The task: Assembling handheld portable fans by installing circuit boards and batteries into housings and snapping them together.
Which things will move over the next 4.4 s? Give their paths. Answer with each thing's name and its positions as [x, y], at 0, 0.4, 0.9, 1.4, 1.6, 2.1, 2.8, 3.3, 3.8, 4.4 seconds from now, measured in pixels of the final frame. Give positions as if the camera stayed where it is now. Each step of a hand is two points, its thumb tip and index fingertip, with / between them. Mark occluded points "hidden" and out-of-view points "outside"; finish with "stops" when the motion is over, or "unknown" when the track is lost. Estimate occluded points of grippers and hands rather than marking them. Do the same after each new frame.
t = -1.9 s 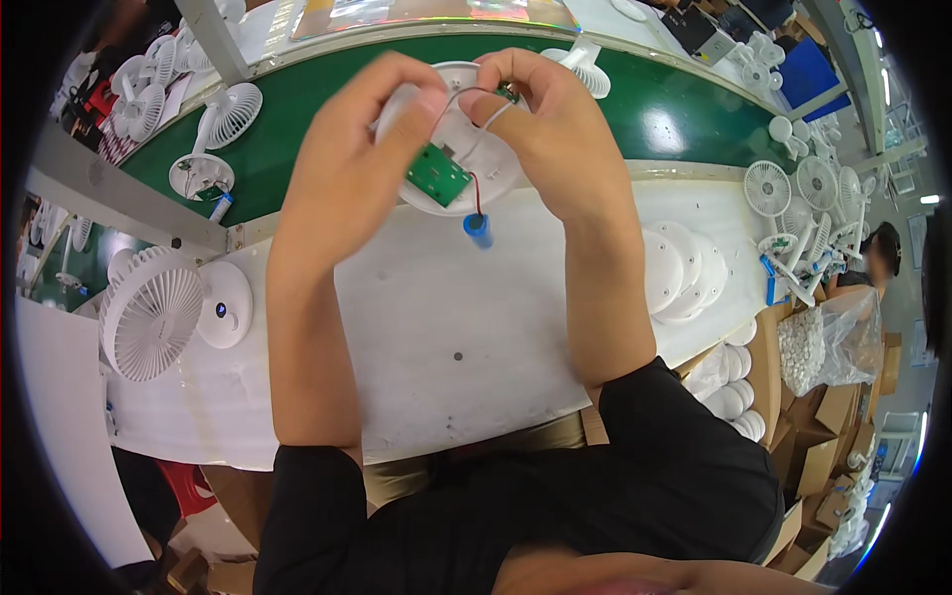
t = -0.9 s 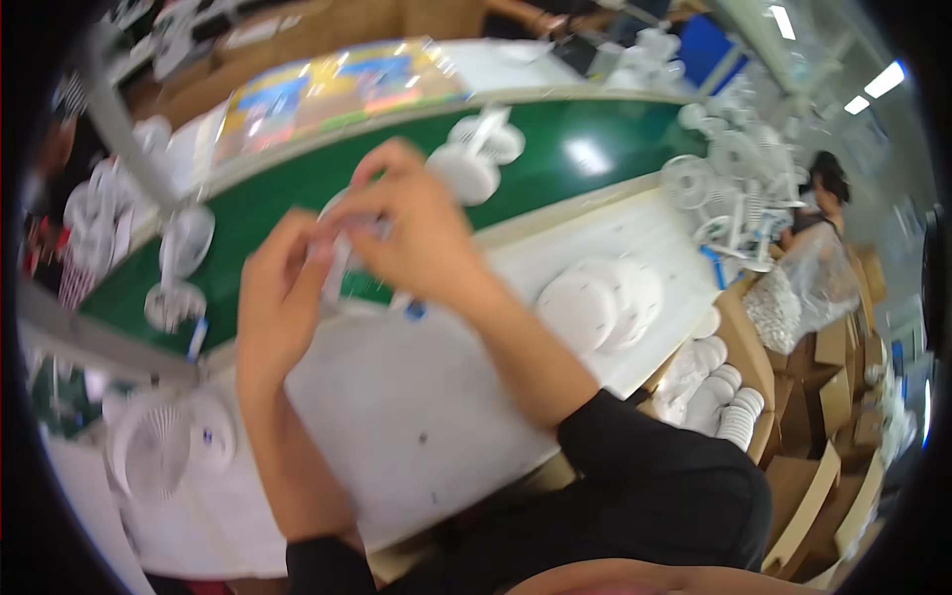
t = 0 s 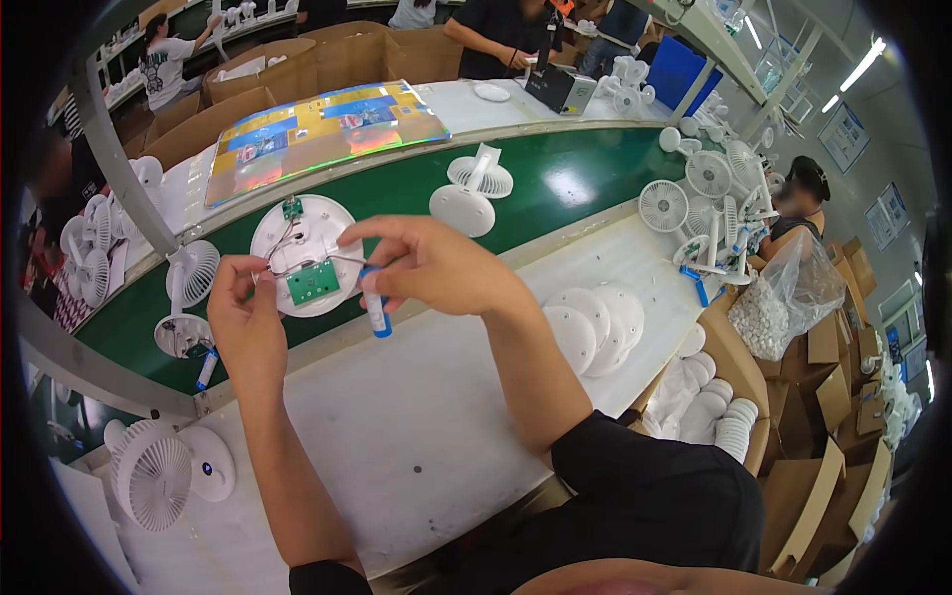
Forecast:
white portable fan: [308, 253] [319, 251] [357, 244] [359, 248] [359, 249] [346, 240] [364, 250] [332, 249] [335, 248] [385, 267]
round white base cover: [565, 339] [565, 339] [565, 339] [565, 339] [565, 339] [565, 339] [548, 346] [406, 282] [360, 249] [389, 269]
blue cylindrical battery: [375, 302] [342, 297] [356, 229] [358, 239] [356, 242] [341, 234] [361, 245] [338, 245] hidden hidden
left hand: [268, 286]/[268, 271] [290, 286]/[289, 269] [322, 275]/[321, 260] [327, 275]/[324, 264] [329, 271]/[325, 263] [309, 262]/[303, 248] [318, 262]/[307, 225] [300, 271]/[290, 228] [318, 274]/[303, 234] [377, 312]/[333, 253]
right hand: [370, 293]/[363, 278] [370, 291]/[352, 274] [373, 231]/[371, 214] [376, 222]/[377, 213] [379, 222]/[375, 213] [373, 223]/[369, 211] [565, 325]/[574, 306] [439, 257]/[440, 210] [393, 222]/[394, 195] [418, 233]/[414, 206]

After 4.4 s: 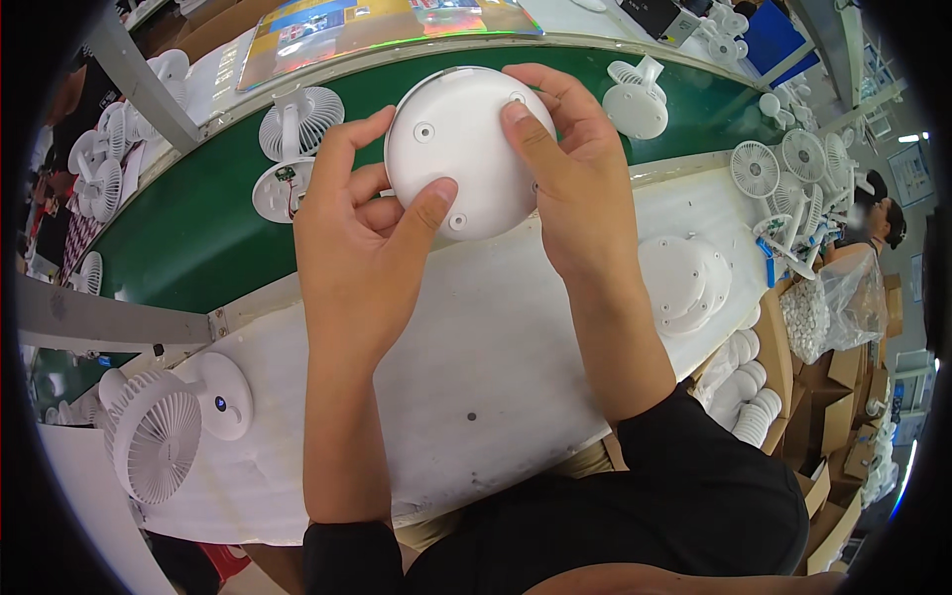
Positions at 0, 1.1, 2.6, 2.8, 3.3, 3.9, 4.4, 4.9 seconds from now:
white portable fan: [461, 149] [560, 206] [489, 266] [487, 255] [442, 270] [492, 263] [530, 258] [553, 247]
round white base cover: [469, 152] [534, 193] [468, 386] [518, 385] [395, 410] [501, 479] [536, 488] [524, 477]
left hand: [444, 204]/[390, 125] [489, 210]/[438, 136] [218, 256]/[303, 236] [261, 301]/[393, 225] [135, 294]/[261, 248] outside/[478, 426] [241, 456]/[451, 358] [213, 407]/[452, 342]
right hand: [514, 112]/[510, 80] [542, 152]/[536, 99] [466, 364]/[412, 272] [457, 336]/[386, 219] [408, 378]/[334, 205] [494, 465]/[350, 246] [486, 451]/[360, 220] [510, 467]/[413, 208]

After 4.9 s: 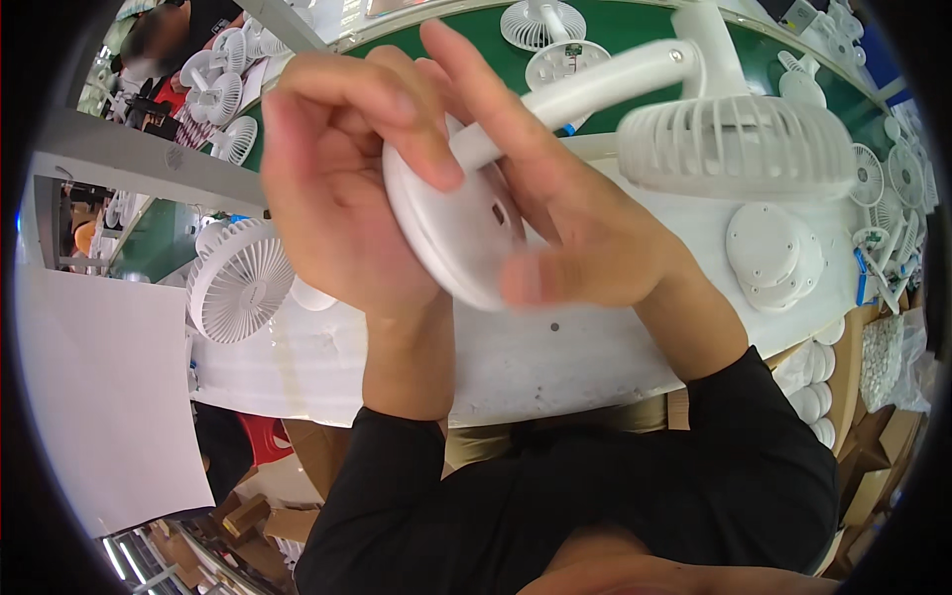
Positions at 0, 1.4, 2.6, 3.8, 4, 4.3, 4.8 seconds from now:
white portable fan: [558, 104] [721, 77] [702, 40] stops
white portable fan: [558, 48] [558, 48] [549, 59] [386, 105] [406, 107] [442, 107] [508, 118]
round white base cover: [424, 238] [688, 57] [674, 9] stops
blue cylindrical battery: hidden [584, 108] [564, 113] [395, 170] [403, 160] [446, 159] [522, 170]
left hand: [242, 135]/[403, 108] [498, 141]/[509, 123] [481, 136]/[497, 108] [479, 76]/[470, 58] [511, 79]/[497, 56] [514, 94]/[505, 69] [513, 125]/[525, 97]
right hand: [470, 305]/[425, 51] [681, 84]/[706, 72] [606, 65]/[599, 48] [518, 74]/[502, 61] [537, 68]/[524, 55] [551, 67]/[535, 57] [555, 78]/[542, 61]

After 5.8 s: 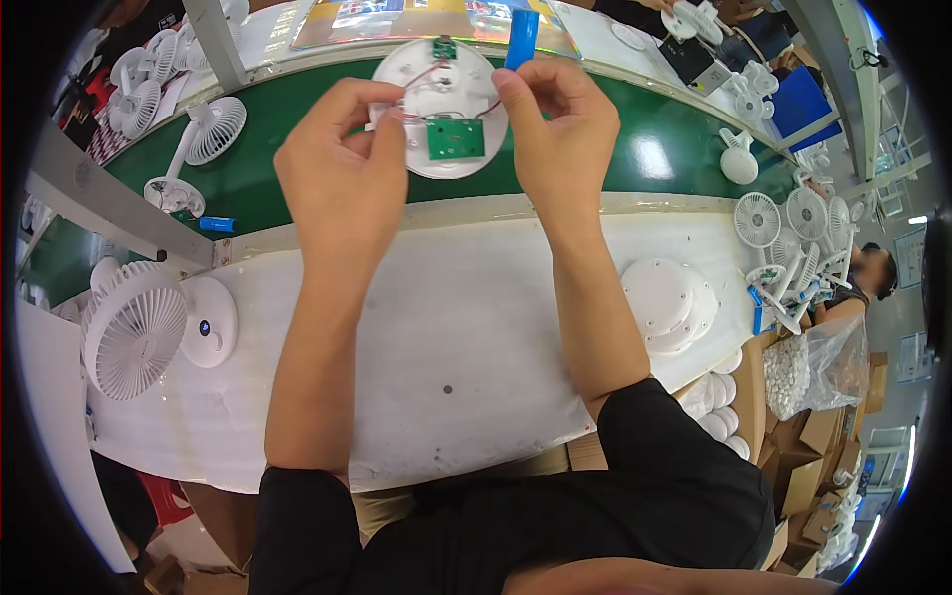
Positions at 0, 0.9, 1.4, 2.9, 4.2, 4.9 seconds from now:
white portable fan: [439, 107] [438, 104] [422, 115] [384, 109] [495, 77] [524, 143]
round white base cover: [656, 296] [656, 296] [656, 296] [433, 149] [533, 33] [641, 199]
blue cylindrical battery: [521, 40] [437, 97] [425, 105] [385, 119] hidden hidden
left hand: [390, 122]/[399, 97] [387, 123]/[397, 94] [376, 139]/[375, 100] [366, 138]/[358, 79] [453, 160]/[426, 78] [470, 228]/[460, 131]
right hand: [505, 83]/[514, 74] [480, 101]/[473, 80] [467, 126]/[447, 89] [506, 147]/[526, 78] [540, 164]/[585, 73] [517, 250]/[562, 140]

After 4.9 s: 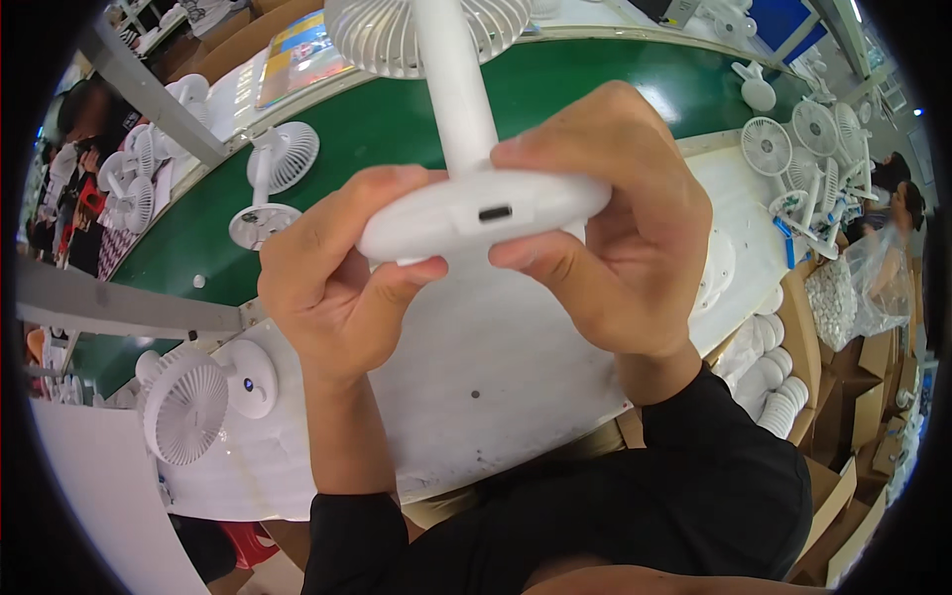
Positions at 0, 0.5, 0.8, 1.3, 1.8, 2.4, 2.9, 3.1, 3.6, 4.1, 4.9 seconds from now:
white portable fan: [473, 156] [295, 298] [339, 330] [413, 467] [438, 364] [470, 342] [434, 361] [393, 405] [496, 96] [623, 106] [623, 106]
white portable fan: [268, 187] [268, 187] [268, 187] [268, 187] [268, 187] [268, 187] [268, 187] [268, 187] [268, 187] [366, 196] [480, 203]
round white base cover: [483, 238] [259, 369] [276, 401] [354, 490] [369, 467] [399, 450] [352, 466] [334, 490] [484, 119] [632, 125] [632, 125]
blue cylindrical battery: [264, 273] [264, 273] [264, 273] [264, 273] [264, 273] [264, 273] [264, 273] [264, 273] [264, 273] [432, 223] [479, 269]
left hand: [450, 245]/[416, 161] [202, 227]/[250, 236] [187, 293]/[261, 281] [152, 265]/[220, 237] [161, 424]/[306, 360] [186, 303]/[331, 281] [183, 398]/[314, 337] [186, 380]/[285, 344] [292, 199]/[288, 172] [332, 178]/[335, 159] [455, 199]/[439, 179]
right hand: [494, 257]/[498, 148] [385, 337]/[345, 252] [352, 323]/[326, 223] [382, 371]/[304, 240] [385, 401]/[302, 232] [421, 411]/[335, 194] [439, 463]/[313, 225] [410, 471]/[295, 265] [506, 132]/[506, 93] [454, 130]/[441, 110] [494, 134]/[478, 130]

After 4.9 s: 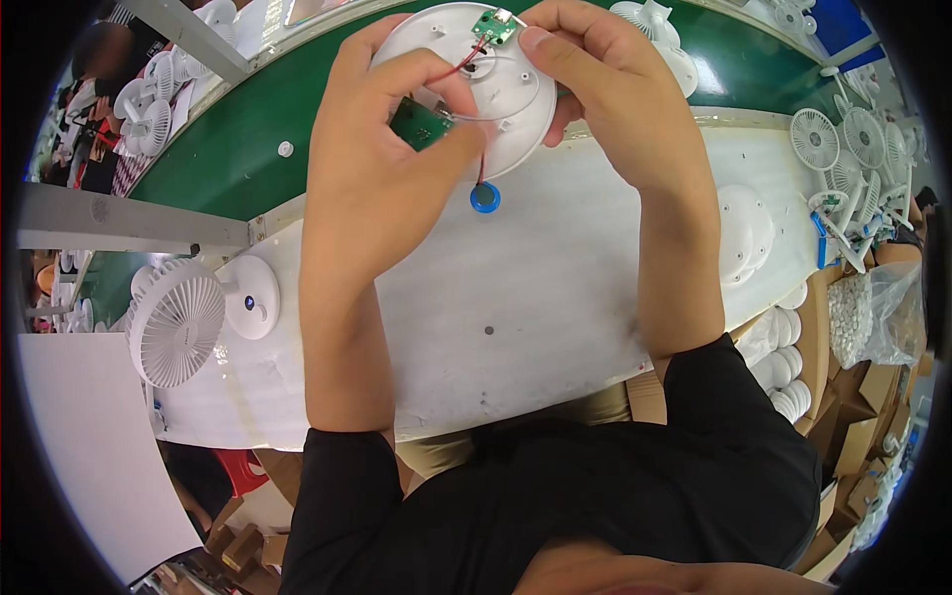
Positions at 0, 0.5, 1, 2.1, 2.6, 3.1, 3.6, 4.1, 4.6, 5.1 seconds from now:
white portable fan: [469, 89] [507, 95] [523, 117] [563, 39] [548, 53] [463, 56] [430, 29] [491, 48] [526, 86] [587, 110]
round white base cover: [735, 234] [735, 234] [735, 234] [735, 234] [735, 234] [735, 234] [690, 221] [673, 220] [551, 86] [565, 97]
blue cylindrical battery: [485, 196] [538, 193] [570, 198] [652, 98] [545, 41] [448, 54] [416, 26] [475, 34] hidden hidden
left hand: [469, 121]/[452, 97] [452, 84]/[446, 67] [487, 115]/[494, 68] [501, 53]/[495, 22] [487, 77]/[482, 38] [403, 93]/[386, 56] [348, 49]/[354, 16] [414, 56]/[400, 5] [459, 104]/[444, 39] [513, 125]/[479, 55]
right hand: [519, 58]/[503, 54] [503, 76]/[485, 55] [510, 71]/[501, 54] [647, 75]/[616, 35] [591, 38]/[580, 10] [493, 38]/[493, 27] [723, 184]/[735, 164] [672, 210]/[684, 168] [593, 40]/[591, 10] [587, 55]/[590, 25]

